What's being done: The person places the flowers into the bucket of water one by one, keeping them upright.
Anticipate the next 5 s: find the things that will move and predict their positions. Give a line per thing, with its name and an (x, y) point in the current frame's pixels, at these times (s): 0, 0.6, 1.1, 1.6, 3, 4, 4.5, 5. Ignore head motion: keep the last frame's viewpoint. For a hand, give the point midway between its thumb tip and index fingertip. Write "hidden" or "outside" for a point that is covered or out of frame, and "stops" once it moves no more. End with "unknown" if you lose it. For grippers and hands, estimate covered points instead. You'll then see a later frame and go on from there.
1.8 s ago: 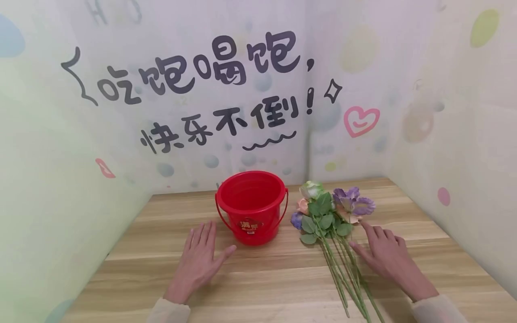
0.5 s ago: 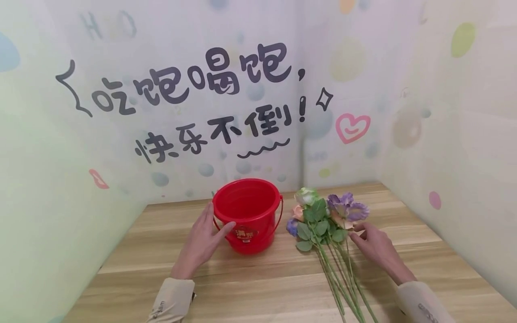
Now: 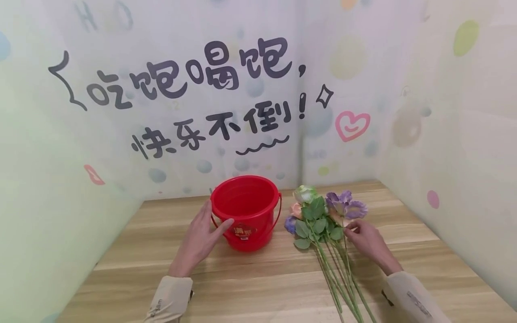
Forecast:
purple iris flower: (345, 209) (346, 205) (343, 187) (348, 173) (330, 154) (321, 150) stops
right hand: (344, 230) (342, 226) (344, 209) (341, 195) (316, 176) (305, 169) stops

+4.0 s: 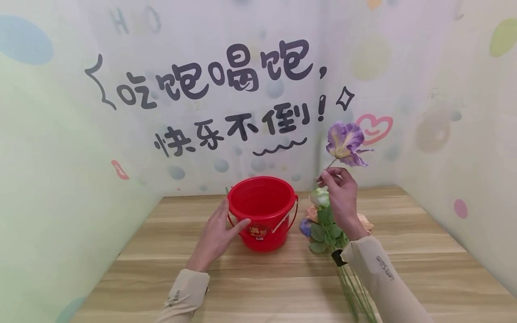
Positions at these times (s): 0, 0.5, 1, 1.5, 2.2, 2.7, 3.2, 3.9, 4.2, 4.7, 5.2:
purple iris flower: (341, 153) (341, 154) (341, 154) (341, 154) (339, 155) (334, 159) (327, 162) (321, 163) (319, 164) (316, 165) (312, 165)
right hand: (323, 172) (321, 171) (322, 170) (321, 168) (318, 170) (313, 174) (308, 176) (304, 179) (301, 181) (300, 181) (297, 183)

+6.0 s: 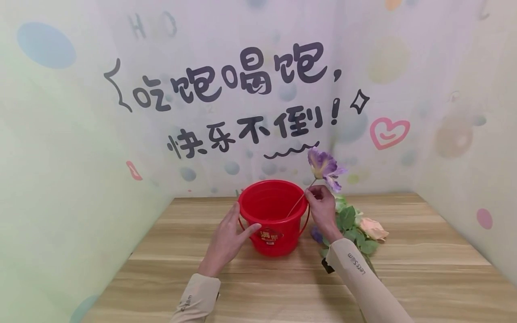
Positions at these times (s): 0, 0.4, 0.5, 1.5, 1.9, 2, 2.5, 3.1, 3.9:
purple iris flower: (322, 172) (320, 177) (321, 178) (319, 182) (319, 183) (318, 184) (314, 184) stops

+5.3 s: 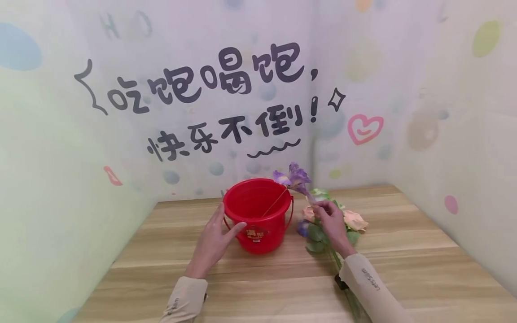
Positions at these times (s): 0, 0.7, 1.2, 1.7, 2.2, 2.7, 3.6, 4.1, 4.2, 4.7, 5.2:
white-green rose with leafy stem: (323, 202) (323, 202) (323, 202) (323, 202) (323, 202) (323, 202) (334, 230) (334, 229) (334, 228) (333, 226) (335, 221)
right hand: (314, 205) (334, 207) (341, 216) (342, 226) (336, 236) (333, 240) (333, 243) (331, 239) (331, 239) (330, 233) (331, 226)

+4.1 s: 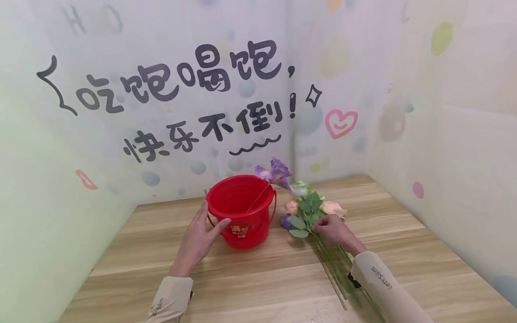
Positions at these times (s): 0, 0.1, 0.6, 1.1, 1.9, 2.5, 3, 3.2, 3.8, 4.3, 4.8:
white-green rose with leafy stem: (310, 215) (310, 214) (309, 213) (311, 208) (316, 197) (312, 193) (309, 191) (307, 190) (306, 186) (304, 184) (303, 183)
right hand: (313, 230) (313, 229) (311, 224) (312, 217) (314, 204) (310, 200) (306, 198) (305, 198) (302, 195) (299, 192) (296, 191)

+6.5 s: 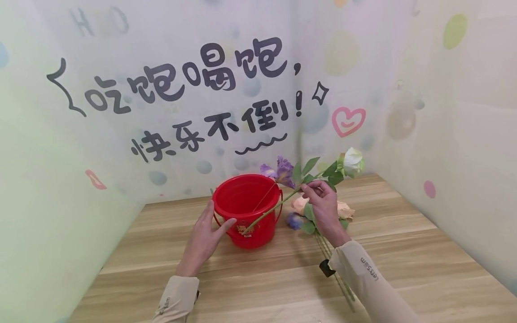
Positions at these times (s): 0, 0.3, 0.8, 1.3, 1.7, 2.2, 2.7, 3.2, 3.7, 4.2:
white-green rose with leafy stem: (312, 180) (313, 180) (313, 179) (316, 178) (316, 178) (311, 181) (305, 182) (300, 184) (297, 184) (293, 185)
right hand: (304, 187) (305, 186) (306, 183) (309, 181) (309, 181) (300, 186) (296, 187) (291, 189) (287, 190) (284, 191)

